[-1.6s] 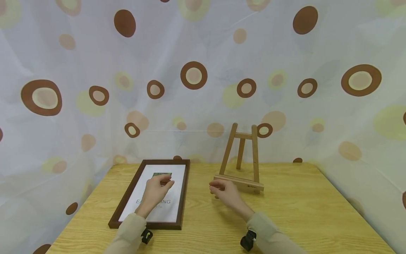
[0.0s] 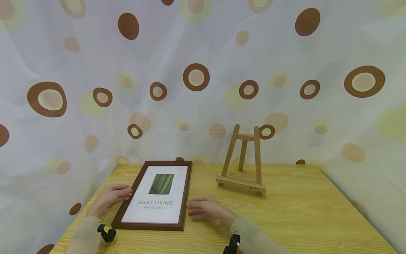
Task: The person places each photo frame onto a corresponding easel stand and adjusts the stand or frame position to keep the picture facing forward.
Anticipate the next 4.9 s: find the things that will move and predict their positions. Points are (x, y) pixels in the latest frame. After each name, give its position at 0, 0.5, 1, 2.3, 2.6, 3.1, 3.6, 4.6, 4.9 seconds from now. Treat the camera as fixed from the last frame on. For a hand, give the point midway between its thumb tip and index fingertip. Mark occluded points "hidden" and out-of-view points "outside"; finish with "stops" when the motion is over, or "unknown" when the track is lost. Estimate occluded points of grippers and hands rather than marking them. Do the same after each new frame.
brown wooden photo frame: (157, 193) (157, 193) (156, 193) (157, 191) (159, 191) (165, 184) (168, 175) (178, 159) (180, 157)
left hand: (137, 185) (134, 186) (134, 196) (135, 197) (136, 198) (138, 193) (143, 188) (153, 177) (156, 179)
right hand: (195, 199) (195, 200) (194, 200) (193, 202) (195, 203) (199, 199) (204, 191) (214, 179) (216, 178)

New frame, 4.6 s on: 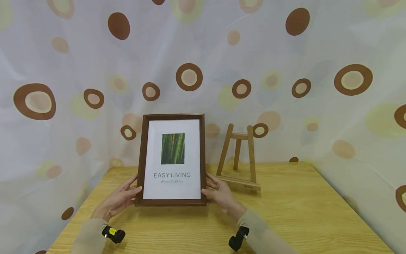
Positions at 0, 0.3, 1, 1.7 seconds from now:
brown wooden photo frame: (172, 160) (174, 157) (180, 149) (192, 144)
left hand: (148, 178) (150, 181) (158, 179) (171, 173)
right hand: (208, 179) (211, 178) (217, 173) (228, 172)

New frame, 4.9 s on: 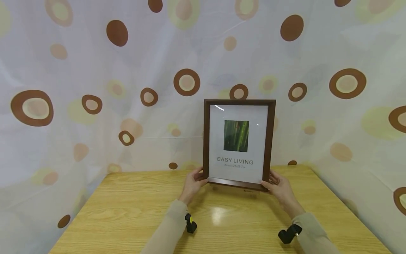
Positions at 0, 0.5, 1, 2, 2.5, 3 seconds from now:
brown wooden photo frame: (237, 145) (238, 145) (237, 145) (222, 144) (213, 145) (213, 145)
small wooden easel: (237, 189) (237, 189) (236, 189) (223, 189) (215, 191) (214, 191)
left hand: (210, 171) (212, 173) (212, 174) (202, 178) (193, 178) (193, 178)
right hand: (266, 172) (264, 175) (263, 178) (250, 175) (242, 175) (242, 175)

